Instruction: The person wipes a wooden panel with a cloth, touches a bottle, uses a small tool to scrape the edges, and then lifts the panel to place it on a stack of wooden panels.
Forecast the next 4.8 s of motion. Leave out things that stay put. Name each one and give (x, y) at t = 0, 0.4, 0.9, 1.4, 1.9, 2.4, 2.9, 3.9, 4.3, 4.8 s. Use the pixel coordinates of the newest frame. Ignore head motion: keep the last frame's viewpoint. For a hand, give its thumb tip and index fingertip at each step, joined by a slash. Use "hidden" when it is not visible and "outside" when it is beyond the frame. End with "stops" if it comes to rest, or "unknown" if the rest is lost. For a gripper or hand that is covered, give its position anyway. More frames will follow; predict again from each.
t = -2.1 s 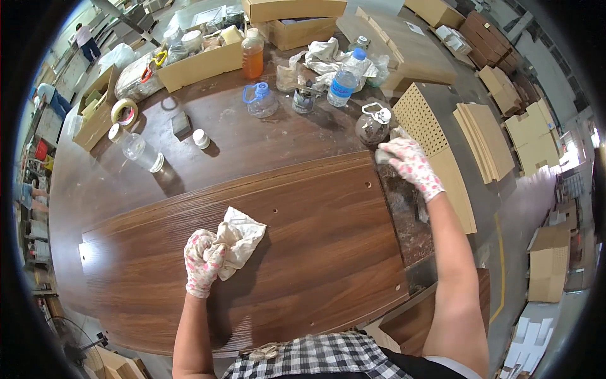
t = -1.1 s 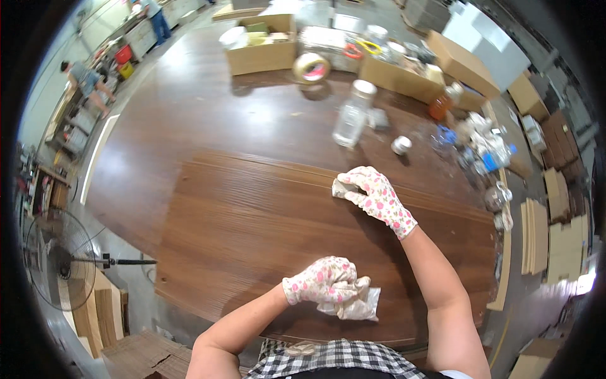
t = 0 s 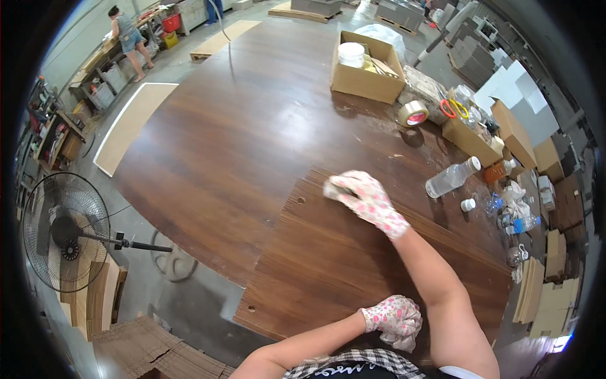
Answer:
stained white cloth: (405, 336) (405, 335) (401, 336) (402, 334) (429, 299) (492, 262) (495, 272) (267, 140) (423, 266) (426, 267)
small scraping block: (330, 190) (350, 200) (410, 224) (461, 245) (502, 267) (494, 302) (496, 299) (467, 346) (443, 350) (489, 347)
left hand: (412, 331)/(412, 323) (413, 332)/(409, 326) (405, 332)/(400, 325) (400, 330)/(403, 319) (419, 279)/(426, 276) (493, 250)/(495, 245) (499, 271)/(496, 266) (247, 118)/(249, 114) (418, 249)/(416, 248) (426, 259)/(427, 256)
right hand: (343, 198)/(339, 182) (358, 207)/(358, 201) (412, 231)/(414, 228) (459, 247)/(460, 248) (503, 266)/(504, 267) (494, 304)/(498, 297) (496, 304)/(499, 298) (463, 340)/(472, 336) (436, 353)/(449, 349) (487, 349)/(490, 348)

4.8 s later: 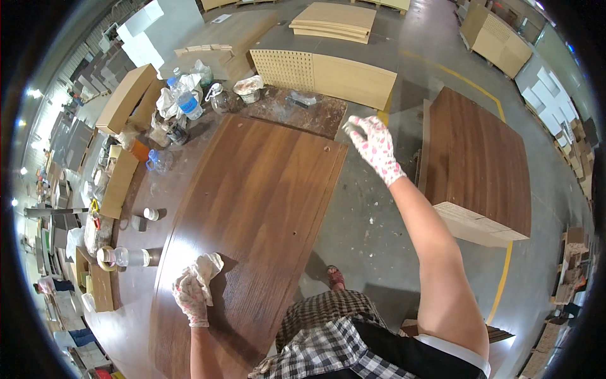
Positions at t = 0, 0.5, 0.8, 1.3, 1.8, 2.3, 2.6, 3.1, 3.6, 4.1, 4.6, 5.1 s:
stained white cloth: (205, 272) (205, 271) (204, 273) (216, 281) outside outside outside outside outside outside outside (279, 363)
small scraping block: (349, 128) (350, 141) (318, 199) (287, 288) (255, 359) outside outside outside outside outside (254, 356) (290, 278)
left hand: (194, 279)/(192, 277) (192, 280)/(191, 279) (192, 280)/(191, 277) (206, 293)/(202, 289) outside outside outside outside outside outside outside (261, 375)/(261, 372)
right hand: (351, 132)/(353, 123) (348, 147)/(351, 140) (324, 208)/(320, 193) (297, 295)/(289, 288) (266, 362)/(257, 360) outside outside outside outside outside (263, 360)/(255, 354) (297, 282)/(290, 270)

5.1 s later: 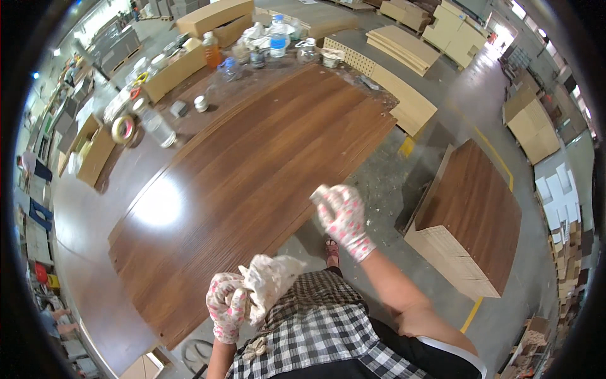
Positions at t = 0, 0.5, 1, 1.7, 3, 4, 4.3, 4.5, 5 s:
stained white cloth: (271, 280) (350, 183) (396, 128) (239, 281) hidden (224, 359) (243, 371) outside outside
small scraping block: (318, 196) (402, 131) (430, 195) (351, 139) (296, 236) (328, 214) (335, 209) (313, 208) (176, 290)
brown wooden panel: (248, 185) (248, 185) (248, 185) (248, 185) (247, 173) (258, 205) (255, 211) (241, 213) (163, 280)
left hand: (244, 288)/(244, 286) (332, 184)/(331, 167) (391, 142)/(391, 122) (254, 288)/(241, 272) (146, 324)/(139, 318) (184, 343)/(196, 348) (203, 359)/(212, 358) (221, 377)/(229, 373) outside
right hand: (322, 203)/(323, 187) (404, 135)/(409, 128) (430, 186)/(434, 181) (364, 133)/(352, 120) (302, 237)/(290, 230) (338, 207)/(320, 202) (347, 200)/(330, 198) (319, 199)/(311, 201) (167, 287)/(170, 288)

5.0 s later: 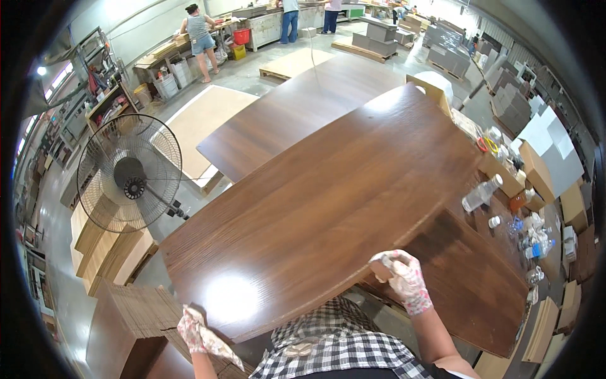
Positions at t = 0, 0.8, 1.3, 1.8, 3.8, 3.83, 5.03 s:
stained white cloth: (217, 343) (213, 339) (240, 277) (265, 226) hidden hidden (447, 290)
small scraping block: (381, 269) (307, 232) (355, 252) (378, 262) (394, 175) (389, 174) (446, 204)
brown wooden panel: (327, 213) (267, 203) (289, 172) (291, 148) (323, 129) stops
left hand: (188, 310)/(191, 310) (178, 312)/(186, 316) (201, 267)/(202, 264) (223, 224)/(227, 218) (437, 297)/(440, 293) (435, 298)/(438, 297) (444, 294)/(450, 285)
right hand: (383, 260)/(378, 260) (310, 225)/(305, 225) (360, 251)/(351, 244) (389, 257)/(378, 247) (402, 183)/(403, 179) (396, 180)/(398, 176) (440, 206)/(441, 205)

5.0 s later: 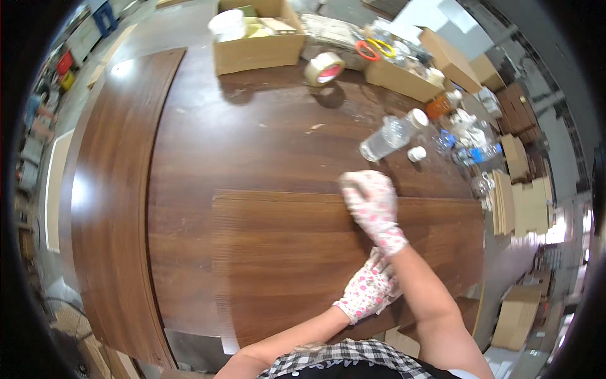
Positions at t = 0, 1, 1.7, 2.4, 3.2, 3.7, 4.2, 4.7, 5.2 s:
stained white cloth: (393, 284) (404, 245) (407, 239) (475, 214) (234, 197) (142, 297) (153, 316) (165, 334) (166, 342)
small scraping block: (347, 183) (410, 193) (469, 193) (479, 239) (458, 246) (237, 232) (204, 325) (221, 362) (263, 360)
left hand: (391, 293)/(394, 274) (395, 258)/(405, 235) (401, 247)/(409, 227) (472, 218)/(478, 202) (239, 196)/(237, 176) (126, 307)/(116, 291) unknown
right hand: (339, 189)/(339, 188) (420, 194)/(418, 194) (469, 198)/(468, 196) (479, 242)/(483, 238) (461, 250)/(462, 241) (250, 236)/(243, 232) (214, 321)/(203, 317) (234, 362)/(220, 361) (275, 361)/(259, 366)

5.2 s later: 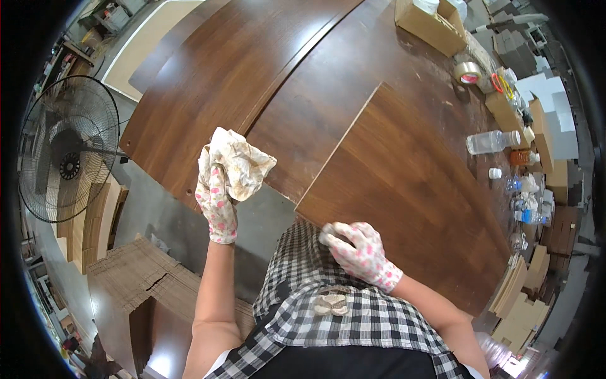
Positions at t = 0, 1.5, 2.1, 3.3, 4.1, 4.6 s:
stained white cloth: (241, 164) (433, 277) (421, 268) (444, 283) (435, 293) (418, 285)
small scraping block: (327, 235) (461, 304) (473, 313) (472, 320) (456, 332) (476, 297)
left hand: (216, 168)/(210, 148) (429, 273)/(440, 265) (419, 264)/(433, 257) (440, 283)/(457, 270) (429, 293)/(444, 291) (406, 289)/(427, 277)
right hand: (332, 246)/(323, 237) (454, 306)/(463, 305) (469, 313)/(475, 313) (468, 320)/(472, 323) (453, 333)/(459, 333) (475, 301)/(481, 296)

